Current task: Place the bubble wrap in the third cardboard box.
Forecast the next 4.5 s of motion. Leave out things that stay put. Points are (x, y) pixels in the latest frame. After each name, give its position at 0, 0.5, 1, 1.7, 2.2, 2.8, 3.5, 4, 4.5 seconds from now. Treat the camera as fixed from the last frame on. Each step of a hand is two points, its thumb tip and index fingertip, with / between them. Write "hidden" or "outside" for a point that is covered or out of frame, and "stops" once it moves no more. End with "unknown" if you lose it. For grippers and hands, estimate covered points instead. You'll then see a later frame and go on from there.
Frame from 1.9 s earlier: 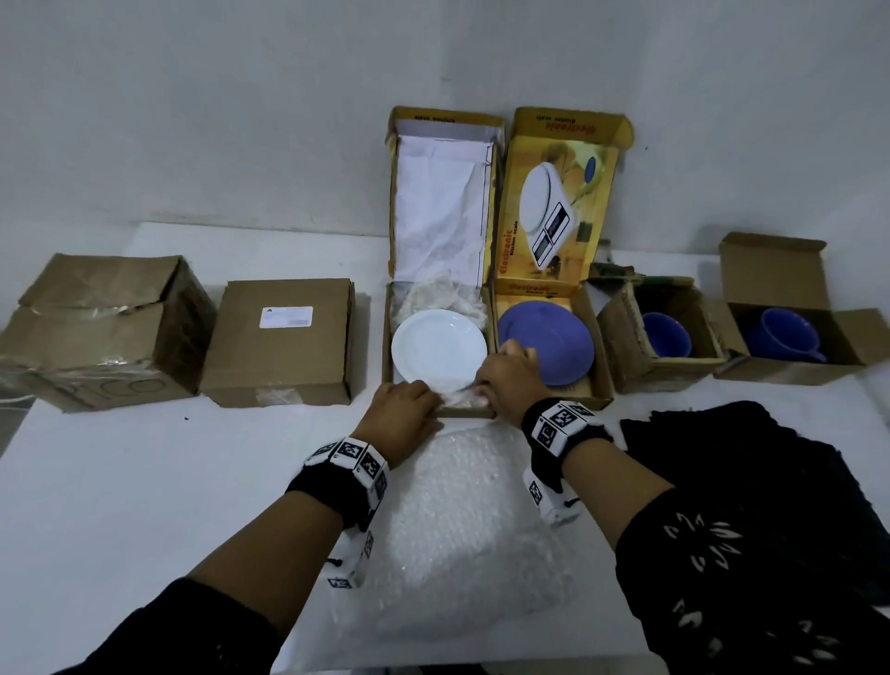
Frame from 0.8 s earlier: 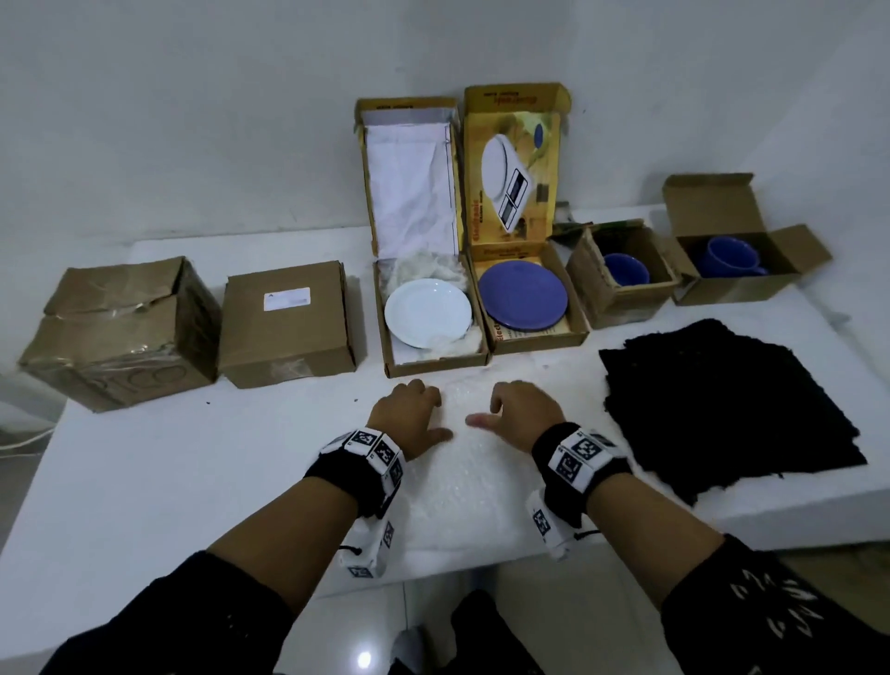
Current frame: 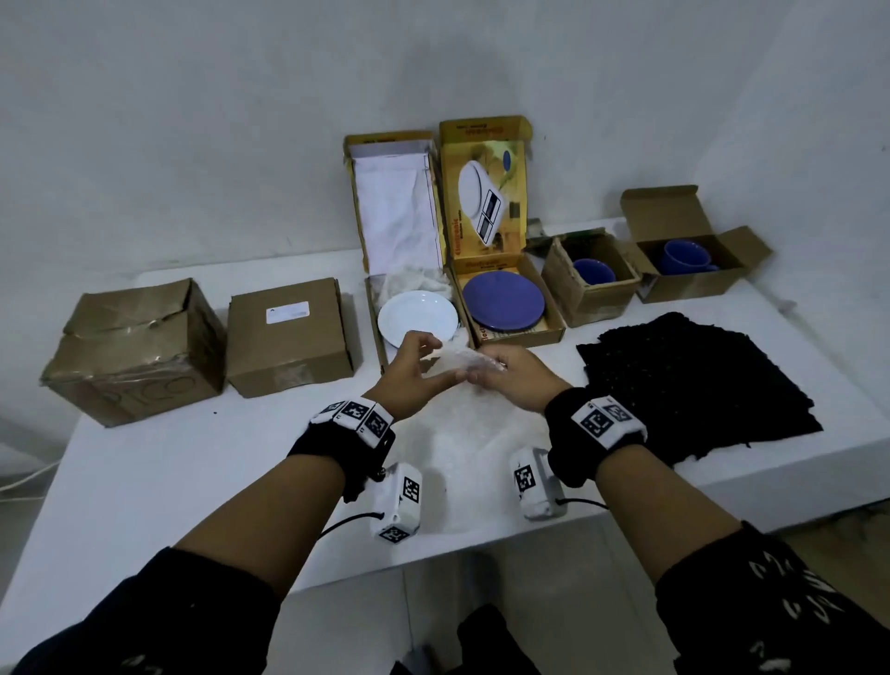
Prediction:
bubble wrap sheet: (459, 392) (442, 382) (430, 318) (410, 315) (412, 340) (406, 344) (416, 346) (424, 343) (425, 343)
left hand: (462, 372)/(441, 348) (441, 343)/(440, 341) (419, 307)/(411, 317) (411, 327)/(377, 300) (402, 355)/(398, 344) (401, 363)/(384, 369) (409, 376)/(399, 366) (414, 370)/(407, 375) (421, 376)/(416, 359)
right hand: (467, 375)/(472, 378) (444, 358)/(449, 338) (435, 316)/(450, 327) (415, 313)/(421, 321) (418, 348)/(416, 336) (422, 356)/(420, 356) (429, 355)/(425, 351) (435, 358)/(433, 357) (441, 371)/(442, 354)

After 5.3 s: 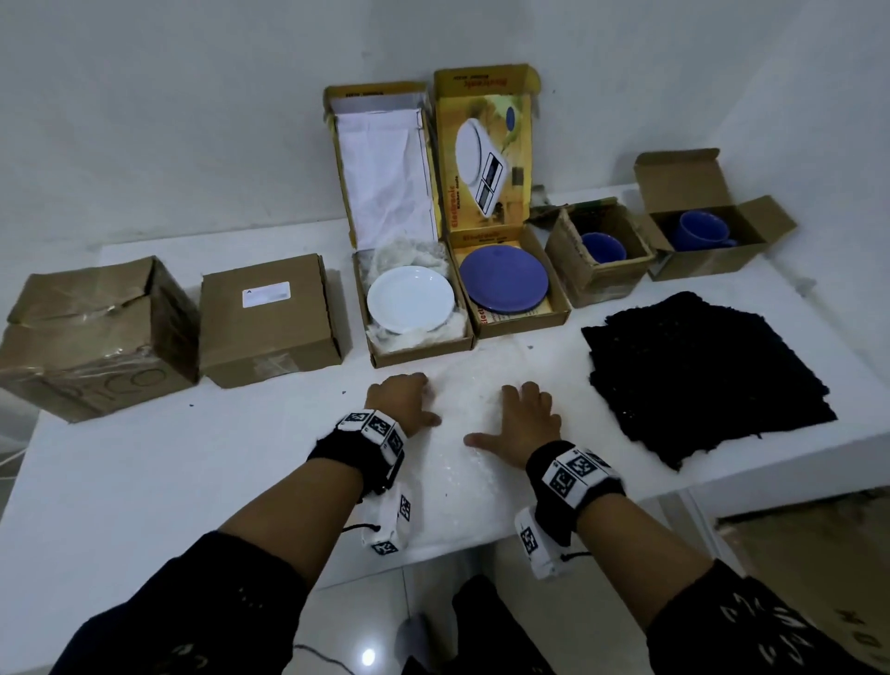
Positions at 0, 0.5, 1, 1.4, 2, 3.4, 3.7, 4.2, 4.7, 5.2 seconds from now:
bubble wrap sheet: (470, 445) (432, 427) (419, 321) (408, 276) (412, 279) (414, 290) (414, 291) (416, 290) (414, 295) (415, 297)
left hand: (442, 417)/(426, 390) (438, 347)/(439, 348) (417, 307)/(376, 289) (411, 303)/(351, 272) (410, 327)/(387, 291) (399, 351)/(370, 279) (400, 346)/(374, 271) (399, 349)/(371, 274) (392, 350)/(374, 273) (385, 337)/(377, 258)
right hand: (465, 437)/(506, 392) (443, 404)/(452, 369) (464, 306)/(457, 306) (445, 300)/(470, 280) (437, 323)/(439, 281) (418, 317)/(408, 259) (424, 318)/(409, 261) (445, 329)/(442, 281) (449, 334)/(445, 282) (432, 317)/(411, 254)

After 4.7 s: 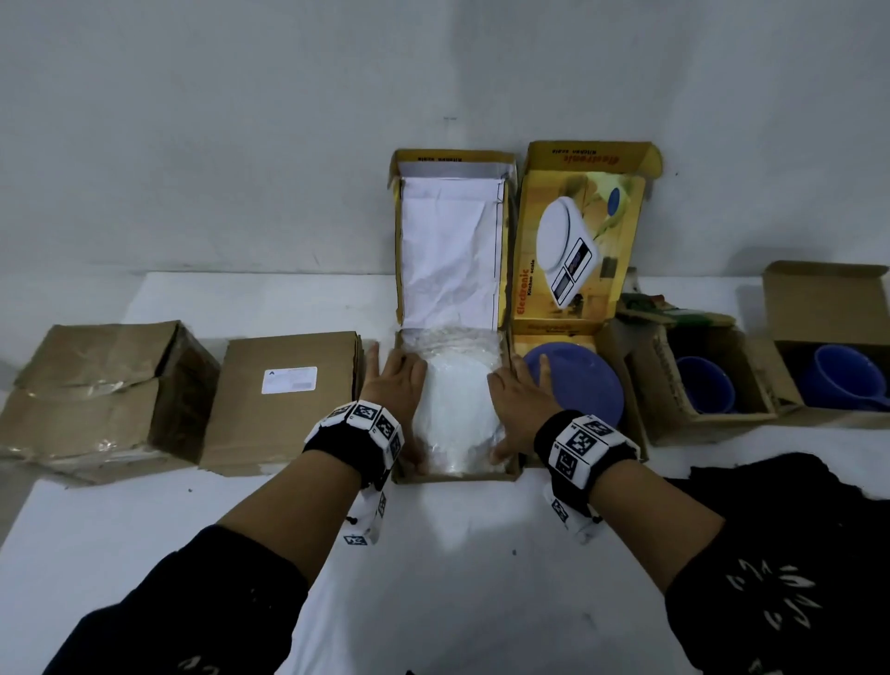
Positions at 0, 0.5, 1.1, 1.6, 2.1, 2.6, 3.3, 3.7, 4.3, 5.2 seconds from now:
flat cardboard box with white-lined lid: (456, 404) (456, 404) (455, 378) (460, 394) (451, 426) (450, 423) (451, 427) (453, 425) (453, 422) (450, 414)
left hand: (419, 461)/(416, 359) (414, 442)/(422, 342) (436, 257)/(402, 250) (346, 269)/(396, 280) (411, 428)/(411, 438) (410, 451)/(398, 429) (409, 467)/(405, 438) (409, 466)/(404, 439) (405, 472)/(405, 437) (404, 485)/(405, 494)
right hand: (489, 455)/(496, 383) (472, 429)/(463, 339) (488, 268)/(507, 245) (552, 258)/(515, 279) (512, 420)/(517, 406) (505, 443)/(512, 424) (505, 470)/(515, 459) (511, 475)/(511, 479) (518, 488)/(514, 483) (522, 481)/(517, 439)

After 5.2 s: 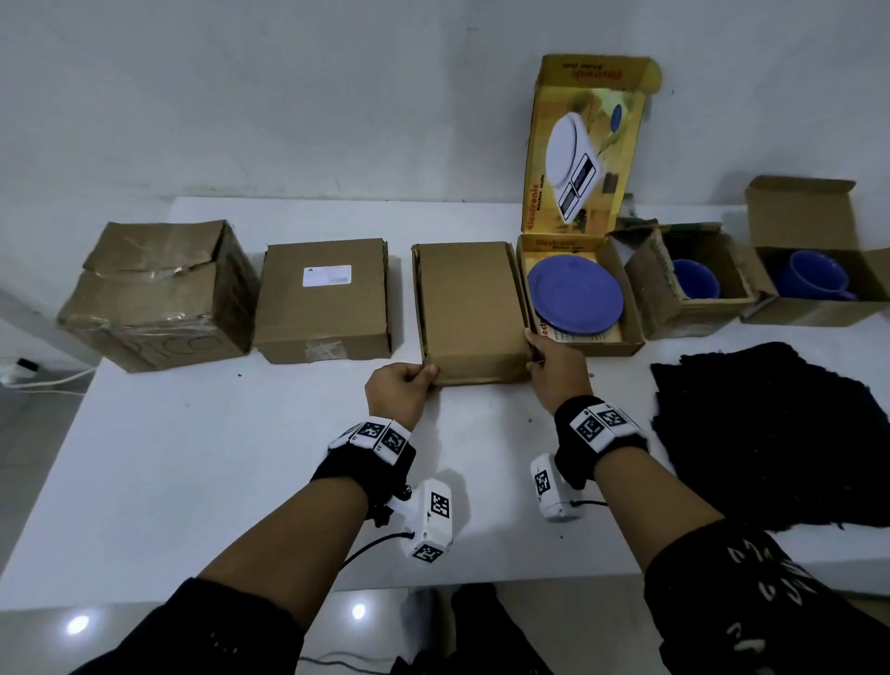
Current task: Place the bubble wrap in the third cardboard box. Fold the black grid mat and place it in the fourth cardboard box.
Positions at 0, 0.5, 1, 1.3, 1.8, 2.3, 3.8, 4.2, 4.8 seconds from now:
flat cardboard box with white-lined lid: (470, 312) (466, 310) (455, 306) (453, 307) (439, 299) stops
black grid mat: (772, 431) (772, 431) (772, 431) (772, 431) (772, 431) (817, 445) (632, 277) (585, 257) (561, 252)
left hand: (433, 366)/(433, 376) (417, 372)/(422, 331) (411, 363)/(409, 348) (412, 372)/(410, 348) (700, 377)/(680, 353) (799, 401)/(779, 360) (620, 268)/(608, 249) (576, 254)/(561, 240) (566, 241)/(548, 242)
right hand: (536, 364)/(530, 331) (519, 370)/(517, 324) (508, 361)/(503, 336) (505, 357)/(504, 329) (768, 367)/(765, 356) (823, 426)/(844, 413) (647, 270)/(642, 259) (600, 242)/(617, 229) (578, 248)/(576, 226)

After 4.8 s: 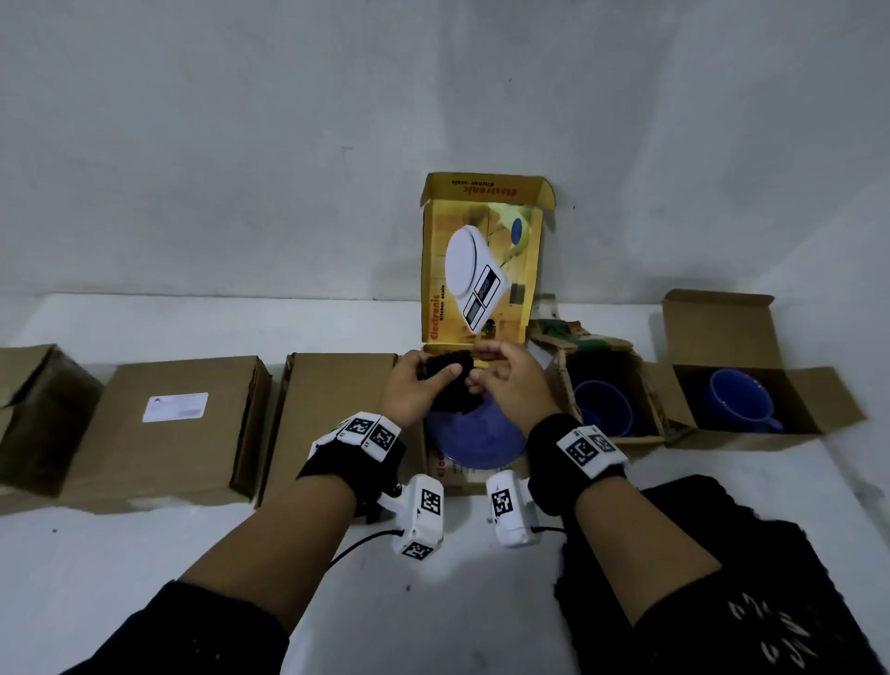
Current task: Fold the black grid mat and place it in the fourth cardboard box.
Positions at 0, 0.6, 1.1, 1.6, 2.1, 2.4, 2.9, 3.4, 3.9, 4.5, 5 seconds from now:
black grid mat: (451, 380) (488, 367) (488, 367) (489, 366) (490, 363) (492, 361) (502, 365) stops
black grid mat: (688, 571) (688, 571) (688, 571) (688, 571) (688, 571) (688, 571) (688, 571) (675, 568) (667, 551) (540, 421) (471, 400)
left hand: (458, 366)/(441, 364) (434, 396)/(422, 371) (427, 397)/(419, 376) (425, 395)/(420, 376) (425, 396)/(419, 378) (424, 388)/(420, 378) (581, 458)/(568, 444) (696, 596)/(670, 537) (714, 544)/(706, 544) (554, 440)/(516, 412) (480, 421)/(478, 382)
right hand: (474, 372)/(471, 348) (504, 355)/(499, 342) (488, 374)/(495, 353) (502, 361)/(495, 354) (490, 381)/(491, 363) (488, 382)/(492, 370) (621, 441)/(615, 427) (724, 611)/(739, 576) (747, 564)/(751, 532) (590, 438)/(613, 414) (484, 418)/(483, 392)

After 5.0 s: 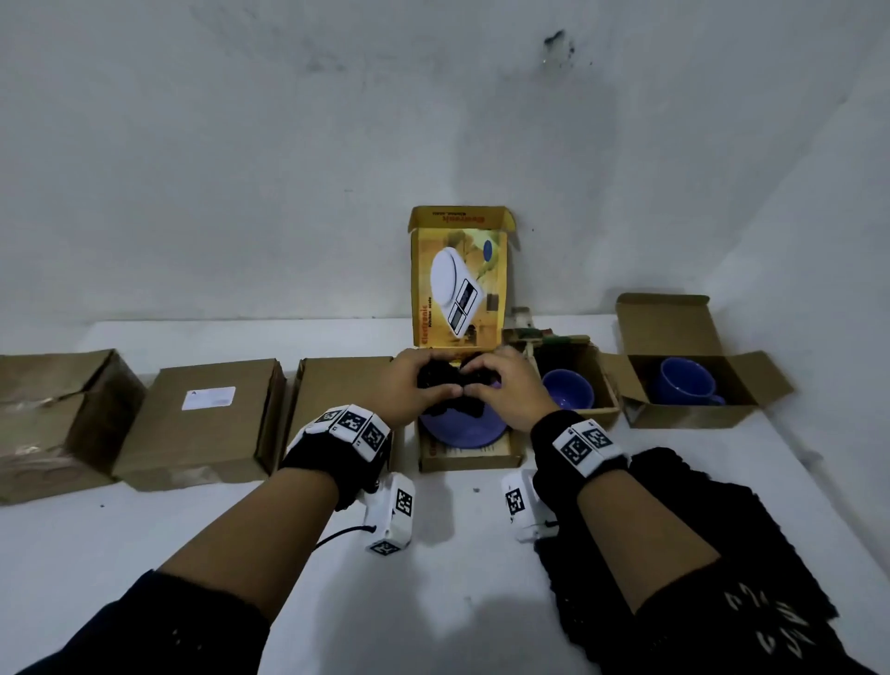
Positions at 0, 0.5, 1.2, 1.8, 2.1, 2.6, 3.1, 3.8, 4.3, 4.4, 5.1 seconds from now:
black grid mat: (455, 384) (451, 369) (444, 358) stops
black grid mat: (681, 550) (681, 550) (681, 550) (681, 550) (681, 550) (681, 550) (631, 536) (629, 505) (556, 428) (535, 421) (474, 427)
left hand: (458, 388)/(457, 360) (445, 363)/(434, 343) (442, 362)/(439, 359) (444, 368)/(444, 363) (447, 372)/(453, 364) (545, 392)/(544, 382) (660, 527)/(638, 482) (691, 491)/(703, 484) (590, 451)/(547, 408) (564, 444)/(536, 401) (467, 426)/(460, 415)
right hand: (463, 389)/(461, 370) (464, 350)/(474, 342) (501, 393)/(509, 368) (497, 395)/(507, 368) (490, 400)/(503, 374) (583, 405)/(580, 395) (683, 548)/(698, 515) (696, 511)/(694, 483) (623, 447)/(649, 414) (595, 444)/(597, 419) (488, 429)/(491, 396)

